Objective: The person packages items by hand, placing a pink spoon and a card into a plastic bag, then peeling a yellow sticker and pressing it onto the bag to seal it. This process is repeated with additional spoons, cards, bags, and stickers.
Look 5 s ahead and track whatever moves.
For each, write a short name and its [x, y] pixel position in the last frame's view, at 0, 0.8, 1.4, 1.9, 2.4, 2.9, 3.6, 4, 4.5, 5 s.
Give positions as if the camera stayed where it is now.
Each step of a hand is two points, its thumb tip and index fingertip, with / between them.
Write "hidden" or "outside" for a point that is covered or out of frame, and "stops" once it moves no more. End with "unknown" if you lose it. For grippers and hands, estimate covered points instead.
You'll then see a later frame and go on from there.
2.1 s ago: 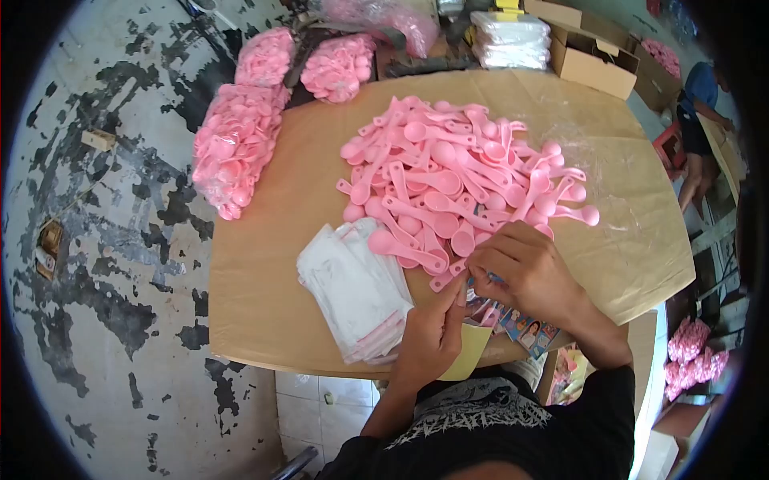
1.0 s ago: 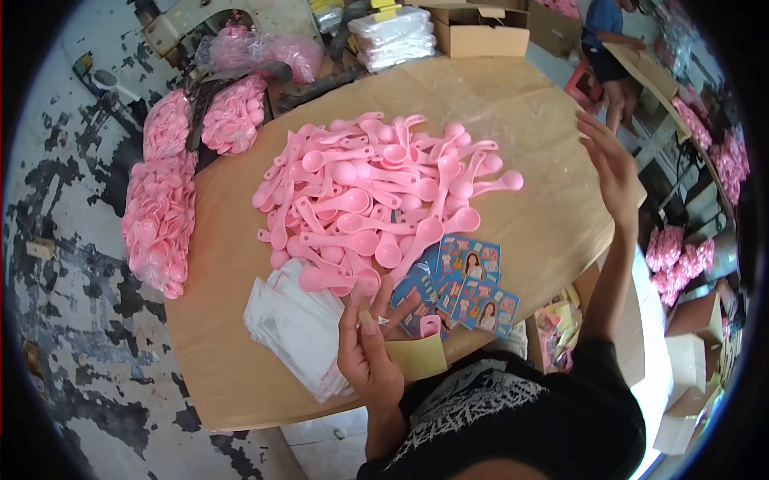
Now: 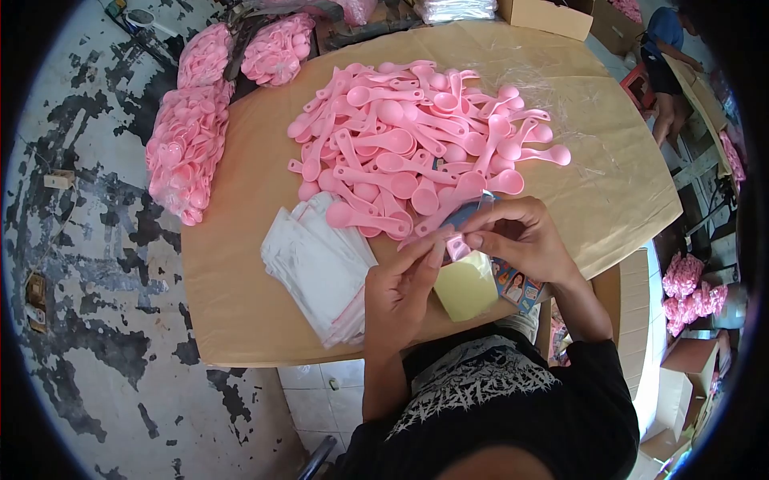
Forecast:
clear packet with pink spoon and yellow-backed card: [464, 276] [486, 295] hidden hidden hidden hidden hidden hidden hidden hidden
clear plastic bag: hidden hidden hidden [311, 267] [327, 258] [395, 336] [393, 284] [377, 258] [404, 255] [432, 254]
blue picture card with yellow back: [504, 222] [504, 222] [504, 222] [504, 222] [504, 222] [504, 222] [511, 202] [490, 267] [496, 253] [465, 269]
left hand: [433, 256]/[435, 223] [472, 292]/[457, 282] [339, 340]/[321, 316] [340, 332]/[324, 304] [341, 332]/[342, 310] [376, 337]/[389, 303] [384, 278]/[394, 241] [370, 250]/[377, 216] [401, 248]/[400, 223] [420, 248]/[416, 216]
right hand: [476, 242]/[462, 232] [527, 246]/[516, 241] [545, 328]/[543, 306] [348, 288]/[361, 269] [371, 261]/[372, 253] [479, 322]/[465, 301] [520, 212]/[526, 196] [497, 278]/[493, 260] [500, 263]/[492, 252] [481, 288]/[473, 272]

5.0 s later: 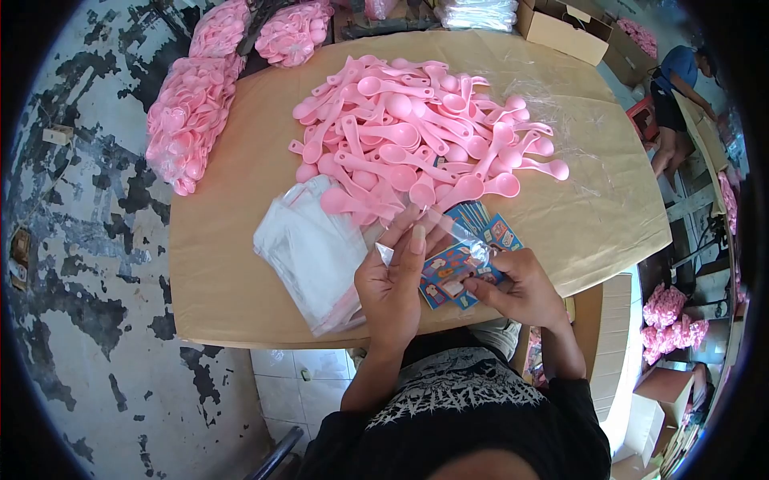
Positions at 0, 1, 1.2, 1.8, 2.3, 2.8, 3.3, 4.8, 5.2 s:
clear plastic bag: [427, 246] [400, 293] [409, 282] [392, 252] [594, 195] [507, 279] [502, 290] [507, 267] [510, 284]
blue picture card with yellow back: [457, 265] [365, 284] [375, 281] [366, 261] [570, 200] [505, 306] [497, 305] [506, 287] [505, 297]
pink plastic spoon: [530, 148] [530, 148] [535, 144] [511, 235] [590, 218] [499, 285] [495, 281] [496, 246] [501, 255]
left hand: [417, 237]/[416, 206] [405, 314]/[388, 252] [415, 304]/[394, 242] [412, 270]/[376, 213] [492, 299]/[427, 194] [498, 275]/[508, 256] [483, 256]/[485, 231] [477, 241]/[485, 226] [481, 261]/[491, 255]
right hand: [471, 286]/[465, 269] [512, 226]/[502, 210] [535, 161]/[524, 144] [530, 239]/[527, 228] [674, 221]/[676, 201] [515, 225]/[510, 210] [508, 237]/[504, 216] [518, 235]/[504, 219] [543, 257]/[534, 262]

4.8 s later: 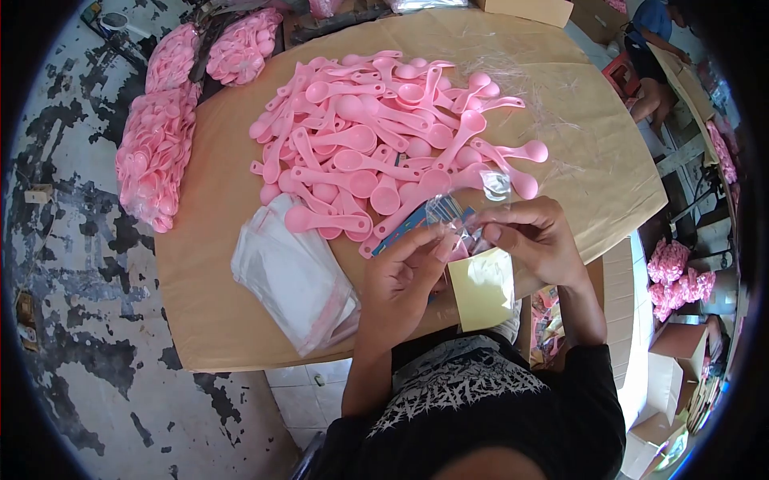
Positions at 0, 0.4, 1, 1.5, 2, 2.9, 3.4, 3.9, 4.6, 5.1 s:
clear plastic bag: [478, 270] [482, 290] [584, 286] hidden hidden hidden hidden hidden hidden hidden
blue picture card with yellow back: [482, 289] [482, 300] [581, 289] hidden hidden hidden hidden hidden hidden hidden
clear plastic bag: hidden hidden hidden [286, 274] [317, 256] [326, 267] [368, 276] [389, 272] [399, 291] [349, 294]
blue picture card with yellow back: hidden [471, 237] [471, 237] [471, 237] [471, 237] [466, 214] [422, 257] [409, 270] [382, 292] [323, 300]
left hand: [441, 246]/[451, 227] [448, 268]/[459, 259] [378, 348]/[365, 320] [323, 331]/[311, 306] [311, 330]/[306, 305] [343, 251]/[361, 226] [404, 258]/[412, 232] [416, 265]/[420, 221] [393, 297]/[395, 240] [381, 321]/[318, 249]
right hand: [488, 233]/[470, 217] [519, 253]/[508, 261] [592, 290]/[584, 259] [327, 283]/[345, 263] [393, 216]/[376, 213] [481, 220]/[476, 212] [448, 266]/[433, 254] [448, 274]/[427, 253] [423, 277]/[419, 263] [491, 173]/[499, 166]

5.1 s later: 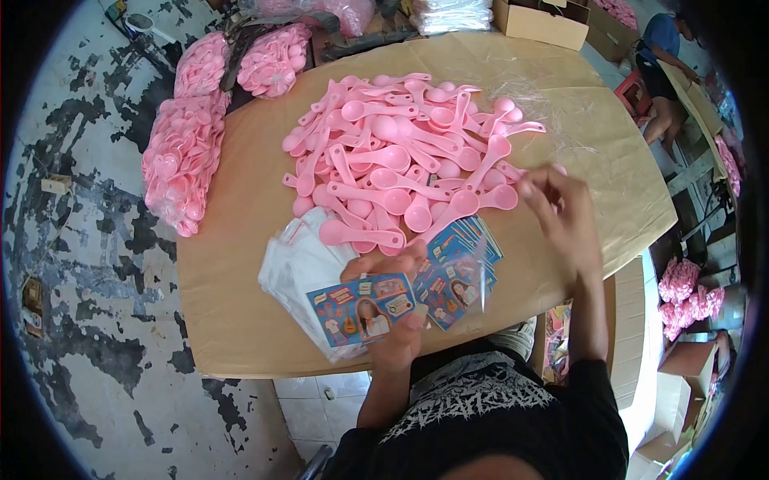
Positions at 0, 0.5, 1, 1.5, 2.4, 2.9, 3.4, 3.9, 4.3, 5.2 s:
clear plastic bag: [390, 302] [384, 289] [386, 300] [398, 292] [390, 299] [395, 302] [399, 305] [558, 255] [493, 281] [477, 299]
blue picture card with yellow back: [362, 308] [349, 301] [351, 312] [364, 303] [353, 317] [358, 318] [364, 321] [519, 246] [494, 309] [483, 323]
pink plastic spoon: [517, 175] [547, 183] [507, 228] [498, 277] [451, 273] [455, 271] [453, 296] [574, 252] [488, 282] [482, 290]
left hand: [422, 328]/[365, 259] [394, 301]/[351, 255] [381, 322]/[344, 266] [400, 308]/[356, 259] [424, 289]/[367, 254] [440, 288]/[379, 264] [434, 317]/[410, 251] [501, 332]/[408, 240] [511, 308]/[484, 252] [461, 273]/[459, 248]
right hand: [519, 195]/[525, 188] [558, 191]/[553, 181] [533, 240]/[533, 220] [528, 275]/[522, 255] [608, 175]/[588, 162] [501, 260]/[486, 249] [478, 280]/[484, 262] [629, 214]/[626, 202] [534, 237]/[530, 203] [483, 255]/[479, 236]

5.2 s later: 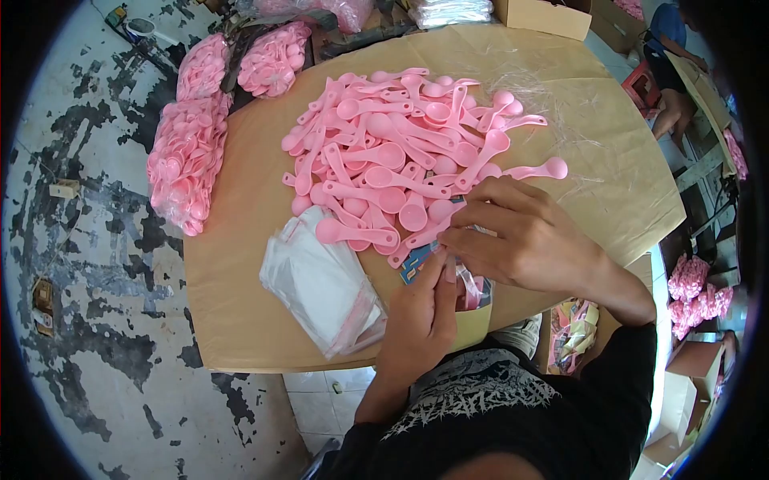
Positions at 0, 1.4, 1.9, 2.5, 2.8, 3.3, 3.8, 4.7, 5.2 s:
clear plastic bag: [466, 300] [459, 294] [478, 302] [469, 306] [480, 329] [567, 334] hidden hidden hidden
blue picture card with yellow back: [469, 326] [459, 311] [478, 312] [472, 318] [484, 339] [567, 342] hidden hidden hidden
pink plastic spoon: [470, 292] [467, 266] [482, 279] [477, 278] [477, 299] hidden hidden hidden hidden
left hand: [450, 274]/[450, 247] [433, 263]/[445, 241] [445, 283]/[462, 270] [433, 287]/[453, 278] [452, 317]/[454, 312] [538, 376]/[546, 328] unknown
right hand: [471, 256]/[466, 237] [477, 265]/[468, 245] [500, 271]/[486, 265] [520, 277]/[495, 267] [516, 291]/[498, 302] [577, 319]/[576, 303] [566, 309]/[570, 299] [543, 125]/[544, 116] [576, 63]/[576, 58]

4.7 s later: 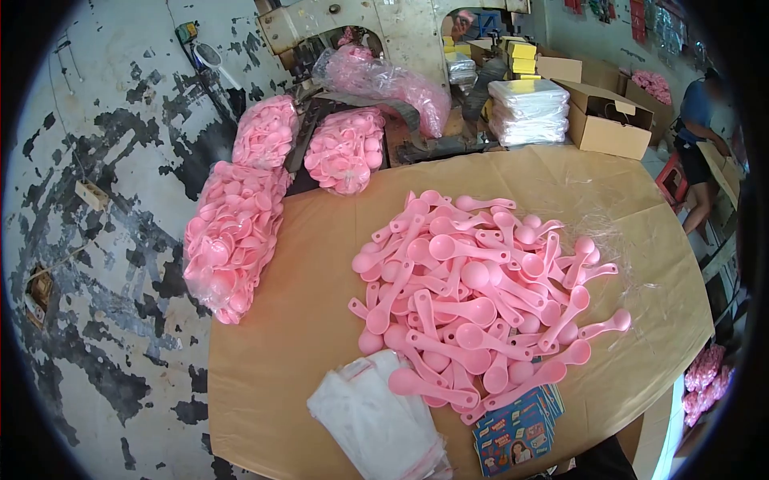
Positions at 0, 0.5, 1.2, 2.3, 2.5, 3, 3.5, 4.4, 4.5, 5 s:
clear plastic bag: hidden hidden hidden [382, 445] [387, 443] [404, 440] outside outside outside outside
blue picture card with yellow back: [512, 438] [512, 438] [512, 438] [512, 438] [512, 438] [512, 438] [508, 432] [499, 417] [503, 410] [466, 449]
right hand: [605, 262]/[606, 251] [637, 191]/[637, 184] [598, 292]/[599, 281] [409, 444]/[415, 415] [420, 452]/[433, 426] [441, 433]/[452, 425] outside [504, 464]/[500, 454] [502, 460]/[497, 448] outside/[470, 479]

